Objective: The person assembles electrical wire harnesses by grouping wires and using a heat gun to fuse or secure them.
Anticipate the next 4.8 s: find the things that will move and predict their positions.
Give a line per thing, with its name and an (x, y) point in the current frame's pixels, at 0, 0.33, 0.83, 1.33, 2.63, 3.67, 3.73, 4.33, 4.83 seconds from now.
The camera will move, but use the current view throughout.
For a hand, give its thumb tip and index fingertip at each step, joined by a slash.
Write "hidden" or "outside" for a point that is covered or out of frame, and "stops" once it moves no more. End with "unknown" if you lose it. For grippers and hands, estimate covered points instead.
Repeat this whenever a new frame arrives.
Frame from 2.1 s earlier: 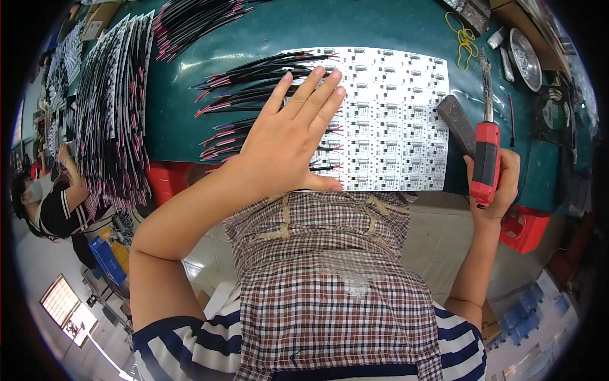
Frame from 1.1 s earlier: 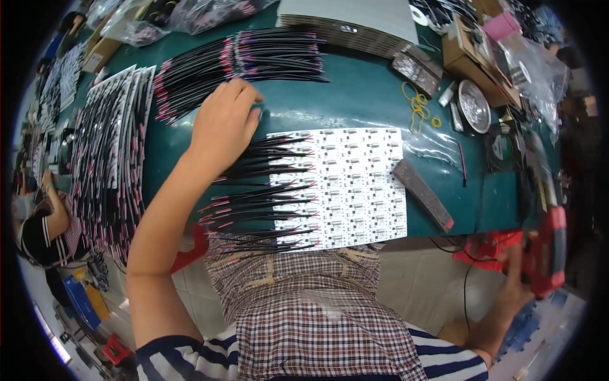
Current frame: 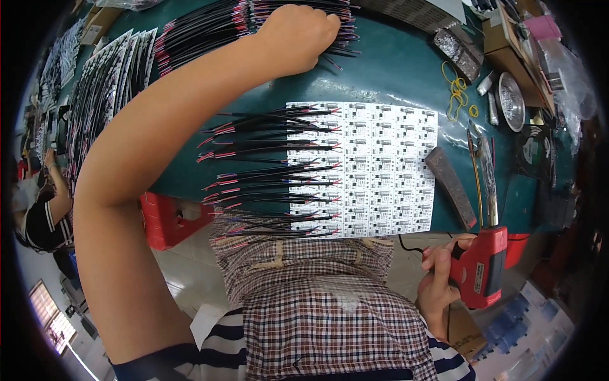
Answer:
red soldering gun: (486, 255) (487, 246) (479, 231) (465, 215) (445, 204) (440, 214) (446, 219) (429, 209) (431, 202)
bunch of black wires: (319, 43) (311, 9) (247, 13) (323, 76) (342, 94) (343, 88) (347, 89) (335, 94) (339, 92)
left hand: (318, 43)/(318, 31) (309, 5)/(306, 6) (256, 9)/(266, 10) (332, 85)/(319, 81) (331, 111)/(319, 106) (333, 108)/(326, 100) (333, 110)/(326, 101) (327, 112)/(319, 107) (331, 109)/(319, 108)
right hand: (439, 248)/(460, 239) (438, 242)/(459, 232) (431, 234)/(449, 220) (411, 236)/(427, 217) (400, 225)/(409, 215) (393, 236)/(404, 222) (395, 238)/(407, 224) (391, 224)/(408, 209) (393, 221)/(402, 208)

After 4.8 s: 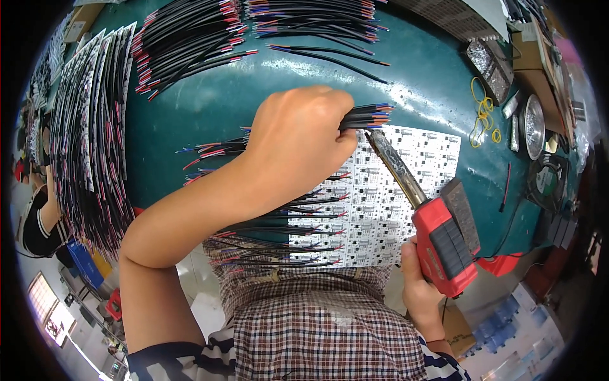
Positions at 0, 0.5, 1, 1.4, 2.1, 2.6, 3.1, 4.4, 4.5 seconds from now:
red soldering gun: (439, 234) (446, 233) (462, 246) (459, 256) (436, 251) (445, 252) (441, 253) (432, 252) (432, 252)
bunch of black wires: (355, 117) (362, 116) (353, 107) (342, 104) (342, 142) (357, 144) (348, 126) (356, 138) (357, 138)
left hand: (343, 128)/(329, 126) (344, 126)/(332, 122) (352, 118)/(338, 107) (337, 105)/(339, 91) (337, 145)/(322, 143) (337, 150)/(326, 143) (336, 140)/(325, 135) (339, 145)/(332, 134) (338, 146)/(332, 135)
right hand: (396, 249)/(408, 236) (400, 248)/(411, 239) (420, 252)/(428, 247) (412, 263)/(420, 259) (392, 262)/(401, 251) (394, 266)/(405, 255) (391, 270)/(401, 259) (387, 265)/(397, 253) (387, 265)/(397, 252)

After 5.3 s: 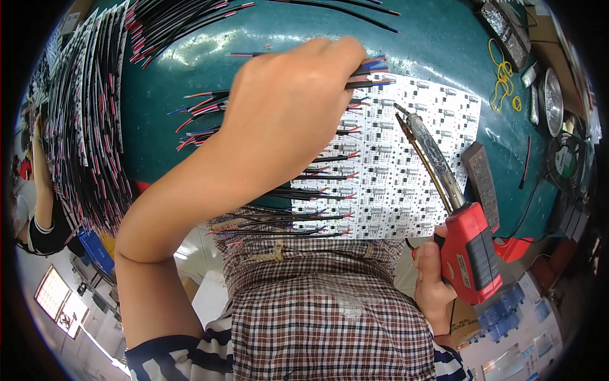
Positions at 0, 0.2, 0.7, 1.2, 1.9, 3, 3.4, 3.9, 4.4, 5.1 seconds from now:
red soldering gun: (469, 240) (470, 247) (452, 244) (460, 247) (450, 244) (462, 248) (459, 253) (455, 259) (447, 258) (447, 259)
bunch of black wires: (361, 74) (360, 93) (356, 124) (367, 124) (366, 123) (371, 121) (356, 94) (349, 137) (352, 147) (360, 145)
left hand: (340, 78)/(349, 66) (345, 83)/(356, 68) (351, 124)/(338, 115) (350, 127)/(340, 121) (352, 127)/(340, 120) (353, 126)/(342, 118) (355, 108)/(344, 96) (349, 139)/(341, 134) (353, 146)/(337, 145) (348, 147)/(338, 146)
right hand: (419, 246)/(433, 230) (413, 257)/(425, 242) (404, 252)/(414, 240) (405, 259)/(416, 248) (401, 255)/(411, 242) (406, 258)/(416, 245) unknown

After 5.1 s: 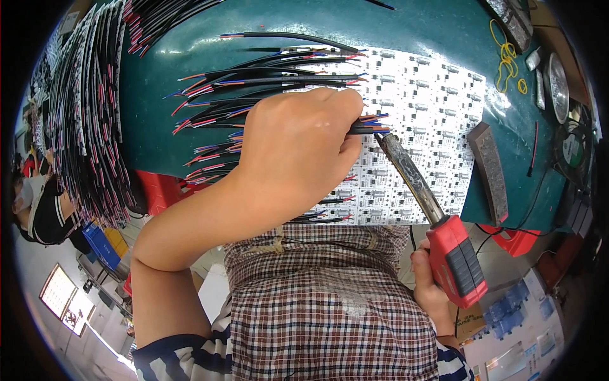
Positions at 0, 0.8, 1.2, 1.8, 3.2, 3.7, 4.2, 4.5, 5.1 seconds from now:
bunch of black wires: (360, 126) (363, 123) (366, 123) (366, 124) (349, 141) (355, 144) (352, 128) (353, 122) (359, 128)
left hand: (347, 128)/(336, 126) (349, 126)/(337, 123) (348, 125)/(336, 125) (348, 128)/(339, 124) (351, 147)/(339, 141) (348, 146)/(338, 145) (348, 138)/(341, 132) (347, 136)/(341, 130) (348, 140)/(342, 136)

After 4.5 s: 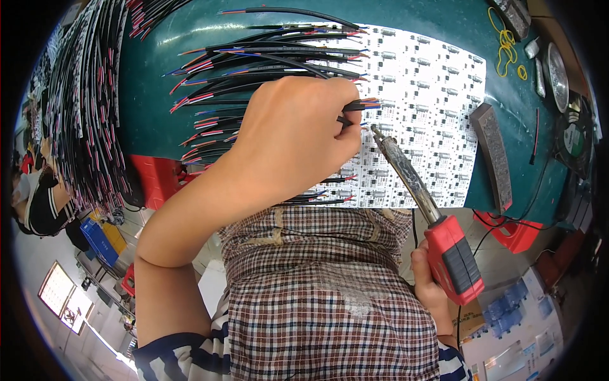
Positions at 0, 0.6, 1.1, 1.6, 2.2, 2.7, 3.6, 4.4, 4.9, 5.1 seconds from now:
bunch of black wires: (354, 106) (360, 112) (342, 83) (348, 136) (351, 136) (354, 129) (355, 124) (359, 132) (347, 94) (316, 61)
left hand: (348, 119)/(342, 114) (349, 124)/(343, 119) (342, 95)/(337, 90) (347, 141)/(342, 132) (342, 142)/(341, 134) (347, 135)/(341, 128) (350, 133)/(340, 127) (349, 138)/(334, 136) (342, 112)/(330, 111) (311, 66)/(312, 61)

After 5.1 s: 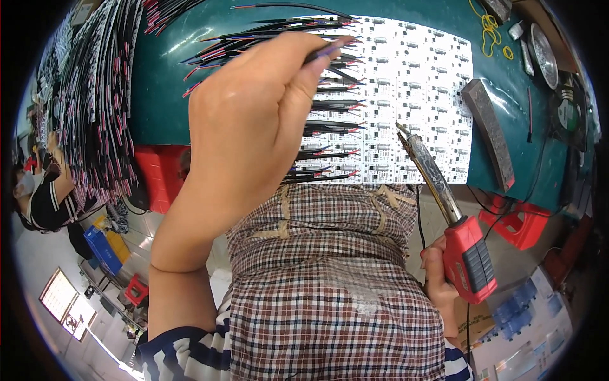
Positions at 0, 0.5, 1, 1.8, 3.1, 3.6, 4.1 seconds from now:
red soldering gun: (467, 249) (453, 246) (449, 239) (452, 248) (458, 253) (447, 252) (444, 247)
bunch of black wires: (317, 54) (353, 135) (358, 136) (359, 127) (356, 94) (358, 145) (361, 148)
left hand: (312, 58)/(313, 55) (349, 144)/(342, 141) (347, 143)/(343, 140) (348, 139)/(344, 137) (344, 102)/(335, 104) (352, 155)/(342, 152) (353, 154)/(344, 157)
right hand: (416, 258)/(431, 243) (410, 256)/(421, 242) (407, 251)/(417, 239) (409, 257)/(418, 247) (414, 256)/(421, 246) (407, 258)/(418, 247) (405, 256)/(416, 244)

